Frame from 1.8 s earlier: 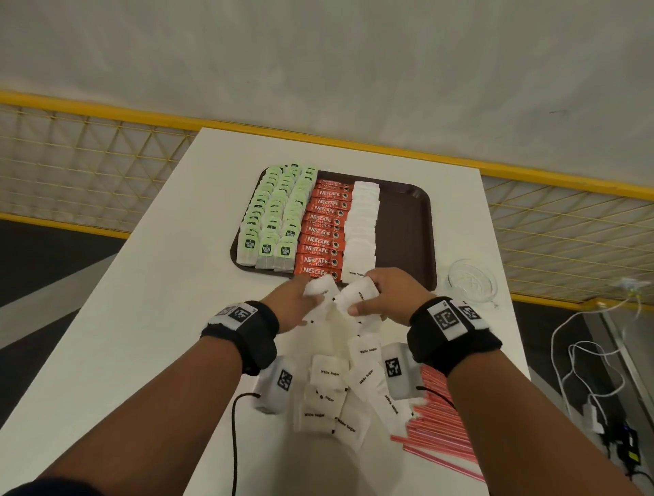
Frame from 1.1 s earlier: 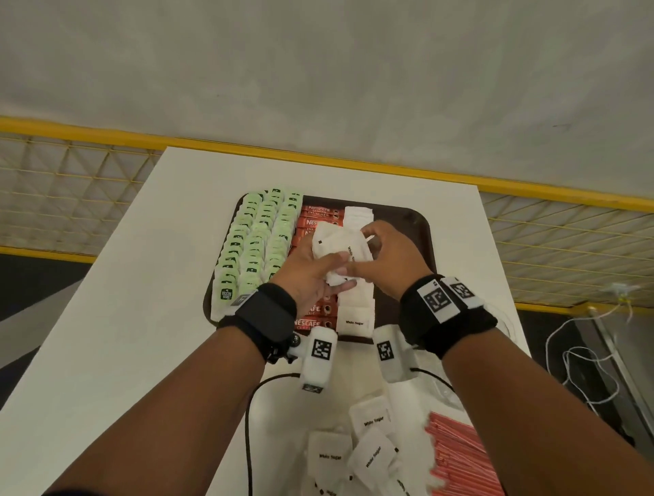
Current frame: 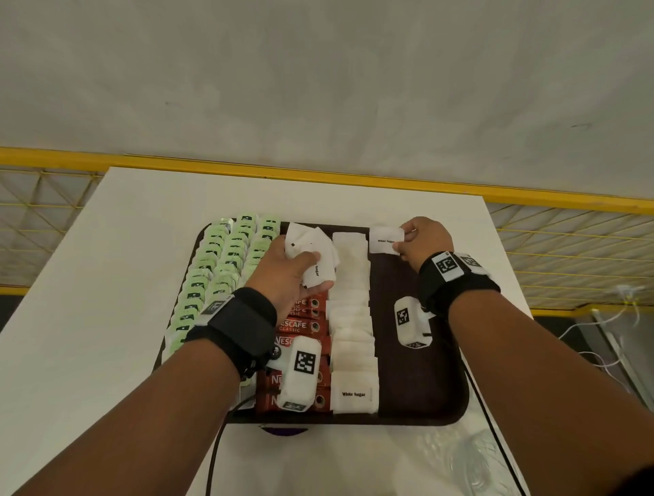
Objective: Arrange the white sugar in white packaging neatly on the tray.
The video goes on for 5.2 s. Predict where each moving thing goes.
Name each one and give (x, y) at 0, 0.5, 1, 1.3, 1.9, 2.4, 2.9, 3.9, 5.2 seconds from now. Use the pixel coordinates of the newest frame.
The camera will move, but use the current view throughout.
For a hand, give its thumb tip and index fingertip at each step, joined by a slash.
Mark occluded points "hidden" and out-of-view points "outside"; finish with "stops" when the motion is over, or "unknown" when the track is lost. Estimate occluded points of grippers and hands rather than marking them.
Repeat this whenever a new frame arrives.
bunch of white sugar packets: (312, 253) (326, 250) (318, 238) (315, 242) (327, 253) (317, 254) (316, 263) (325, 275) (347, 288)
white sugar packet: hidden hidden (345, 259) (384, 235) (383, 246) stops
white sugar packet: hidden hidden hidden hidden (336, 252) (364, 245) (388, 257) stops
left hand: (318, 253)/(309, 237) (342, 252)/(333, 234) (333, 240)/(322, 229) (322, 238)/(311, 231) (329, 256)/(321, 242) (319, 251)/(314, 238) (316, 264)/(312, 250) (327, 275)/(322, 260) (351, 288)/(344, 269)
right hand: (392, 247)/(398, 235) (349, 257)/(359, 256) (351, 261)/(353, 259) (392, 239)/(391, 233) (392, 236)/(397, 227) (378, 250)/(376, 245) (400, 257)/(402, 253) (404, 267)/(404, 265) (380, 269)/(391, 269)

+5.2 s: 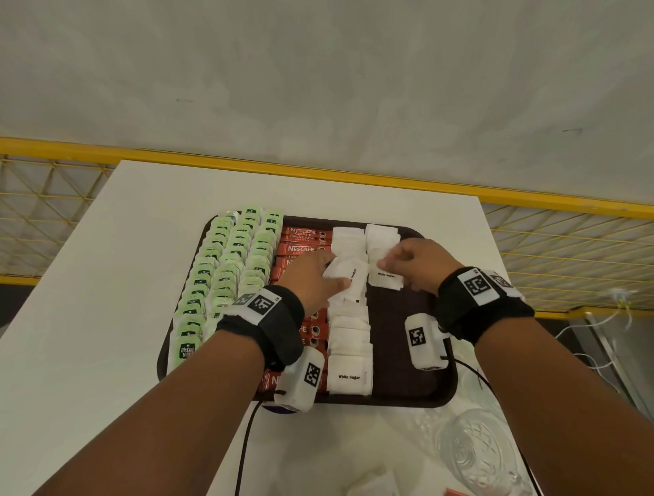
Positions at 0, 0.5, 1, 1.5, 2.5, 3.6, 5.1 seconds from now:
bunch of white sugar packets: (345, 278) (340, 273) (356, 294) hidden hidden hidden hidden
white sugar packet: hidden hidden (365, 289) (387, 292) (396, 319) stops
left hand: (350, 278)/(343, 261) (333, 277)/(339, 258) (358, 281)/(357, 259) (338, 283)/(339, 269) outside outside outside
right hand: (378, 261)/(388, 262) (397, 283)/(402, 284) (371, 284)/(376, 282) (400, 277)/(418, 293) outside outside outside

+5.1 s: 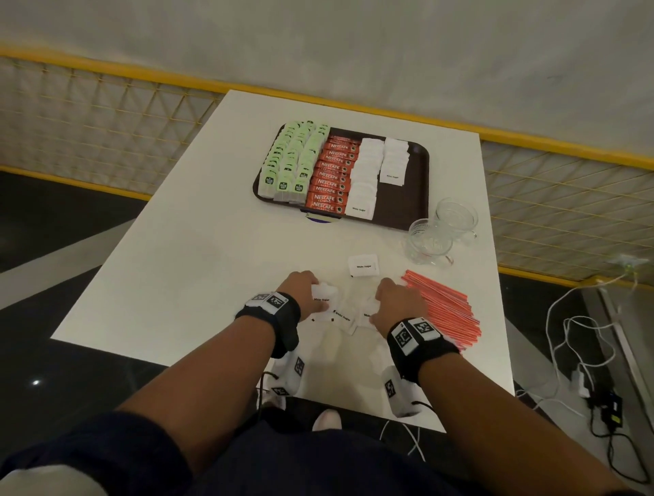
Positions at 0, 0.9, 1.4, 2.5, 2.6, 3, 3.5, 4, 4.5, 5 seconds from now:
bunch of white sugar packets: (342, 305) (346, 240) (352, 170) (359, 159) (358, 160) (352, 156) (348, 161) (354, 164) (354, 166) (367, 174)
white sugar packet: hidden (363, 237) (385, 169) (394, 178) (395, 181) (402, 170) (391, 181) (389, 178) hidden hidden
left hand: (327, 306)/(314, 284) (342, 235)/(338, 224) (354, 176)/(350, 167) (357, 160)/(360, 155) (356, 161)/(359, 156) (352, 156)/(354, 151) (347, 159)/(349, 154) (355, 163)/(352, 158) (353, 164)/(356, 160) (366, 172)/(370, 169)
right hand: (376, 309)/(381, 294) (360, 244)/(366, 233) (390, 176)/(396, 171) (400, 180)/(402, 179) (401, 182)/(402, 182) (410, 166)/(400, 161) (392, 180)/(381, 181) (374, 154)/(378, 155) (396, 184)/(398, 181) (379, 164)/(378, 164)

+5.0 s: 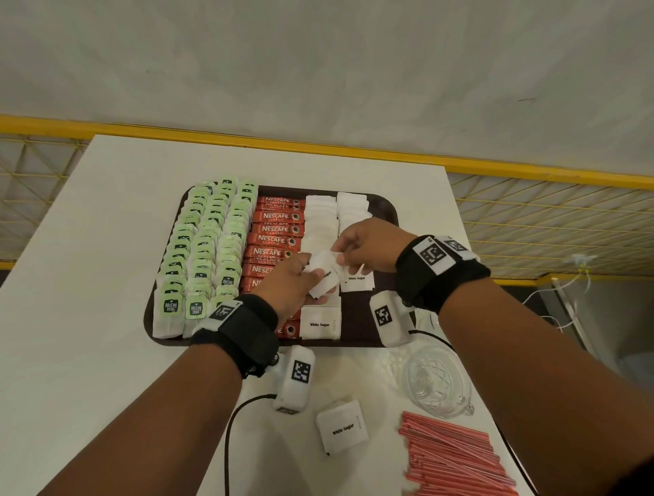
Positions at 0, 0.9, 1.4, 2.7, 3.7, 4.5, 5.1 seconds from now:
bunch of white sugar packets: hidden hidden outside outside outside (319, 347) (308, 295)
white sugar packet: hidden hidden hidden hidden hidden (357, 341) (374, 303)
left hand: (321, 271)/(325, 260) (334, 279)/(334, 260) (303, 288)/(305, 278) outside (239, 492)/(245, 456) (330, 342)/(323, 310) (303, 292)/(296, 278)
right hand: (337, 258)/(336, 254) (345, 273)/(343, 267) (367, 273)/(377, 268) outside/(336, 489) outside (369, 338)/(371, 323) (386, 294)/(383, 288)

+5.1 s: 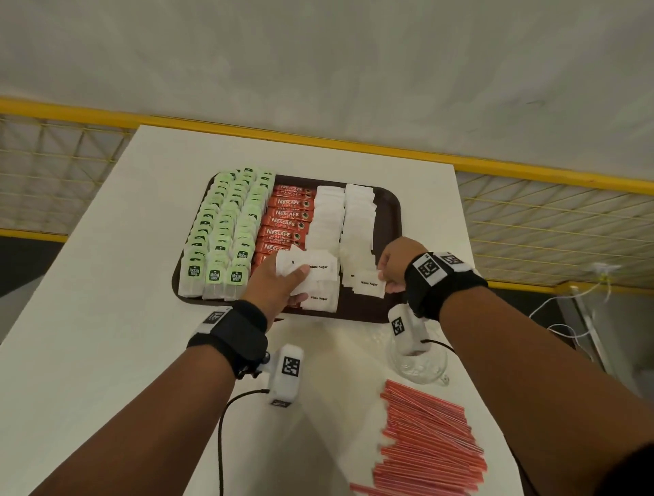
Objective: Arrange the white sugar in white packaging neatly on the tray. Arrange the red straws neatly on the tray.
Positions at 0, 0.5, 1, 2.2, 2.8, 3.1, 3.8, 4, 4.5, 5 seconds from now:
bunch of white sugar packets: (308, 268) (322, 278) (311, 285) (329, 290) (316, 283) (327, 294) hidden hidden hidden hidden
white sugar packet: hidden (335, 279) (364, 293) (360, 297) hidden hidden hidden hidden hidden hidden
bundle of red straws: (427, 465) (427, 465) (427, 465) (427, 465) (427, 465) (427, 465) (427, 465) (427, 465) (408, 451) (405, 445)
left hand: (305, 267)/(300, 254) (323, 276)/(316, 262) (311, 284)/(312, 269) (336, 294)/(332, 284) (315, 280)/(310, 272) (321, 291)/(319, 284) (338, 304)/(336, 289) (355, 359)/(355, 345) outside/(408, 454) (406, 484)/(414, 451)
right hand: (381, 276)/(379, 270) (353, 258)/(356, 260) (369, 283)/(363, 277) (341, 277)/(339, 267) (375, 286)/(372, 282) (368, 287)/(379, 286) (370, 309)/(381, 311) (412, 418)/(415, 414) outside/(445, 457) outside/(432, 460)

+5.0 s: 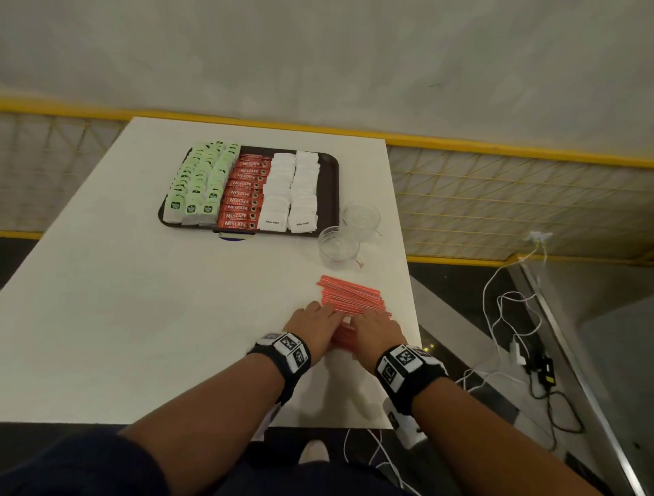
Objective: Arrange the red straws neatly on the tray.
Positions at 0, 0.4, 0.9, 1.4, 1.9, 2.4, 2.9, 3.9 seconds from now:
bundle of red straws: (345, 335) (343, 343) (344, 343) (342, 343) (346, 320) (322, 202) (281, 155) (229, 173)
left hand: (333, 334)/(340, 316) (325, 337)/(333, 329) (337, 338)/(335, 330) (337, 341)/(334, 333) (339, 327)/(341, 315) (313, 217)/(296, 217) (277, 175)/(252, 179) (173, 130)/(206, 158)
right hand: (354, 346)/(355, 323) (354, 344)/(355, 336) (350, 352)/(350, 341) (345, 348)/(347, 344) (352, 330)/(341, 310) (354, 157)/(349, 152) (265, 118)/(282, 129) (229, 141)/(236, 150)

